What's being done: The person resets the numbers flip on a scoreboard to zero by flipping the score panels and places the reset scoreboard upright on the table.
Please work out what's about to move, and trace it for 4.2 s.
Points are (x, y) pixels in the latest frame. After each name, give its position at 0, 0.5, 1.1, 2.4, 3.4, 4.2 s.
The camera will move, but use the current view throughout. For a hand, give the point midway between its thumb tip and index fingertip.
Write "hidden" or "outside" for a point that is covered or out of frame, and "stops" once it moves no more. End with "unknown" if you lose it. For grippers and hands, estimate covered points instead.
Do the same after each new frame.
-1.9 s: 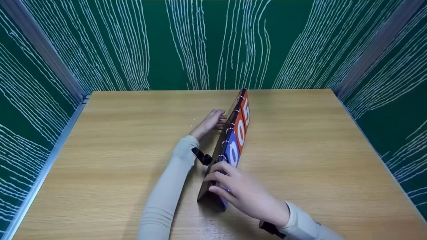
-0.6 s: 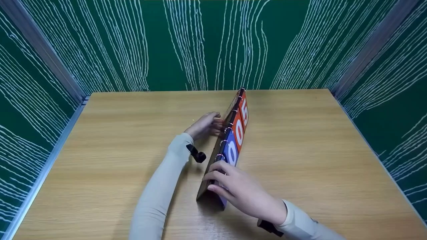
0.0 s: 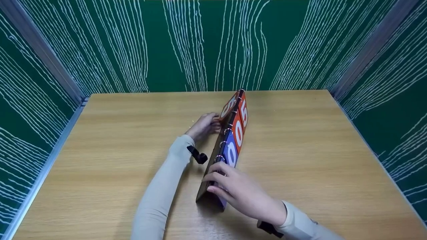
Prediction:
red number flip cards (5 and 9 faces): (228, 107) (226, 108) (220, 94) (237, 78) (257, 79) (263, 85)
left hand: (228, 114) (220, 111) (206, 95) (241, 91) (251, 103) (250, 104)

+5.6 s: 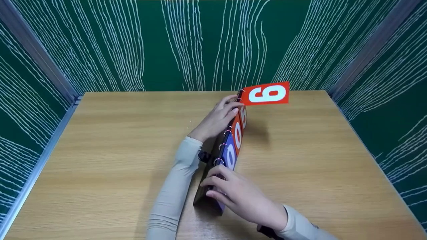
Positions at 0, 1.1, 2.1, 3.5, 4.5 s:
red number flip card (9 and 0 faces): hidden hidden (229, 111) (220, 101) (225, 80)
left hand: (250, 105) (235, 110) (232, 115) (212, 103) (222, 85)

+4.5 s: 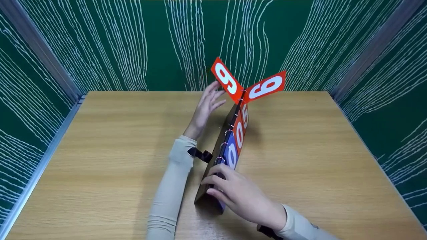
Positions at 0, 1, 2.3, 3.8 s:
red number flip cards (5 and 9 faces): (266, 87) (268, 91) (269, 109) hidden
red number flip card (9 and 0 faces): (227, 80) (261, 85) (264, 97) (245, 113)
left hand: (224, 84) (248, 101) (247, 107) unknown

